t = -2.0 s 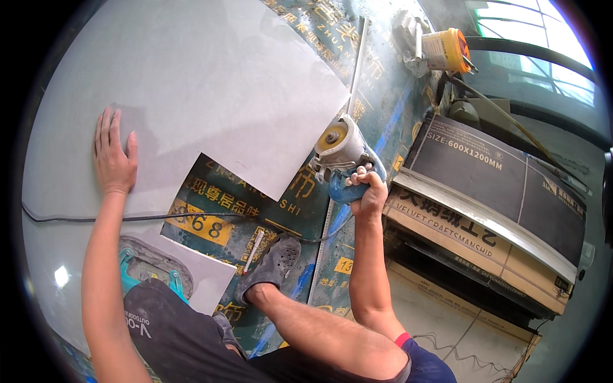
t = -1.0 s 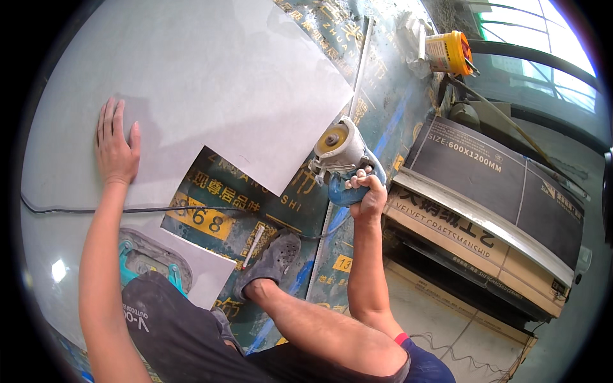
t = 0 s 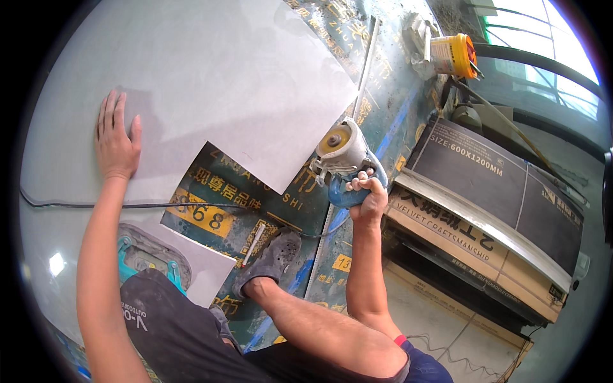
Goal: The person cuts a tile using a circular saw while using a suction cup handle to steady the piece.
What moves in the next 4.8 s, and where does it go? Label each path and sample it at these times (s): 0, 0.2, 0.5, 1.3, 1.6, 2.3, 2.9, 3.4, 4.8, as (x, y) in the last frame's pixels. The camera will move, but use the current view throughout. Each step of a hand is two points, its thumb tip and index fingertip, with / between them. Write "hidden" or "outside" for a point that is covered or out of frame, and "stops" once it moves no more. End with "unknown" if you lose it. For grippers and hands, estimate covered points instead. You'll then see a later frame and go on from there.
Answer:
blue and silver corded circular saw: (350, 163) (348, 164) (348, 165) (341, 177) (348, 168) (344, 166) (343, 170) stops
right hand: (364, 181)/(370, 172) (364, 183)/(369, 173) (364, 184)/(369, 175) (358, 195)/(364, 185) (364, 187)/(369, 177) (361, 186)/(366, 177) (360, 190)/(366, 179) (359, 193)/(365, 181) (357, 194)/(363, 182)

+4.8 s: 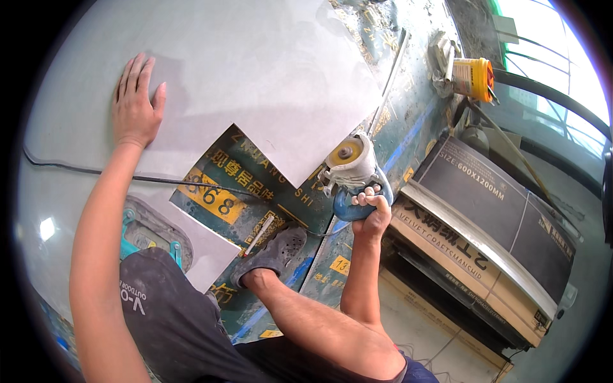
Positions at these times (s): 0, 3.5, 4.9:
blue and silver corded circular saw: (355, 175) (347, 187) (345, 190)
right hand: (370, 198)/(377, 187) (363, 211)/(369, 201) (360, 214)/(365, 203)

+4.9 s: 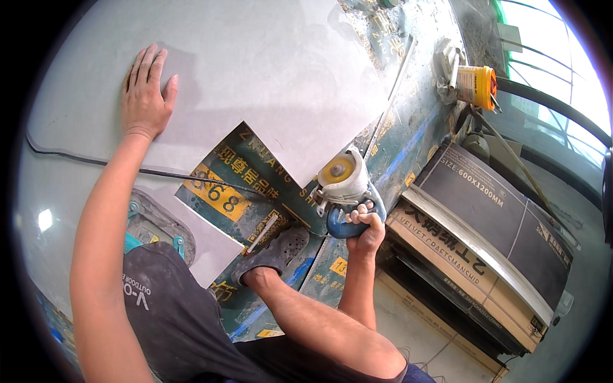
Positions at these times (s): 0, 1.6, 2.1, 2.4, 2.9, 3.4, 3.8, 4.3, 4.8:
blue and silver corded circular saw: (349, 191) (347, 192) (345, 194) (346, 197) (344, 199) (342, 202) (341, 204) (338, 208) (336, 211)
right hand: (363, 216)/(368, 205) (361, 217)/(368, 206) (360, 219)/(367, 207) (360, 222)/(366, 211) (360, 224)/(365, 214) (359, 227)/(364, 216) (358, 229)/(363, 218) (356, 233)/(361, 222) (354, 237)/(359, 226)

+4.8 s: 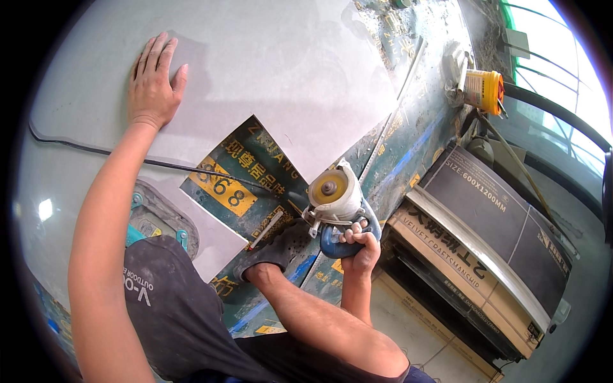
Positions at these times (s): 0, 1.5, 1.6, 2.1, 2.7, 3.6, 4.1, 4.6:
blue and silver corded circular saw: (341, 209) (339, 209) (340, 208) (347, 197) (341, 202) stops
right hand: (359, 235)/(364, 225) (355, 237)/(360, 225) (355, 236)/(361, 224) (359, 224)/(366, 213) (357, 229)/(362, 218) stops

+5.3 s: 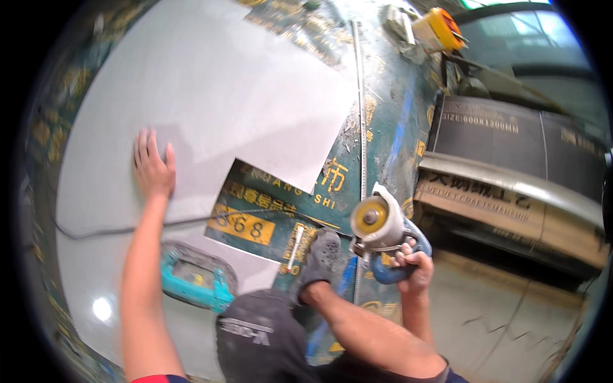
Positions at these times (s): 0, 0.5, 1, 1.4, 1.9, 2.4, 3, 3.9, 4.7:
blue and silver corded circular saw: (388, 235) (363, 259) (336, 264) (338, 289) (329, 346) (321, 318) (314, 299) (309, 288) (306, 288)
left hand: (165, 145)/(150, 129) (162, 148)/(147, 137) (132, 313)/(119, 302) (136, 305)/(118, 293) (131, 308)/(118, 296) (127, 313)/(114, 299) (127, 312)/(113, 298) unknown
right hand: (409, 256)/(411, 243) (389, 269)/(386, 258) (364, 263)/(360, 257) (363, 289)/(363, 288) (346, 353)/(349, 348) (325, 328)/(327, 324) (317, 312)/(318, 305) (314, 303)/(315, 297) (312, 303)/(314, 298)

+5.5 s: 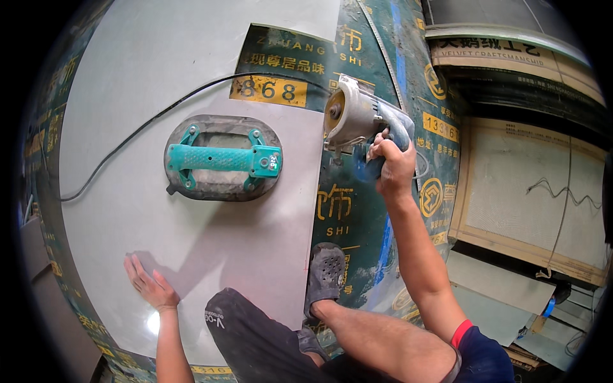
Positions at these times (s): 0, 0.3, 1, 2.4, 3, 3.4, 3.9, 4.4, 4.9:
blue and silver corded circular saw: (366, 124) (365, 121) (363, 121) (359, 127) (360, 132) (359, 132) (358, 136) (357, 139) (356, 143)
right hand: (381, 138)/(382, 134) (379, 134)/(381, 130) (377, 139)/(382, 131) (378, 141)/(382, 136) (378, 151)/(383, 140) (378, 149)/(382, 141) (378, 153)/(383, 145) (378, 154)/(383, 145) (379, 158)/(385, 148)

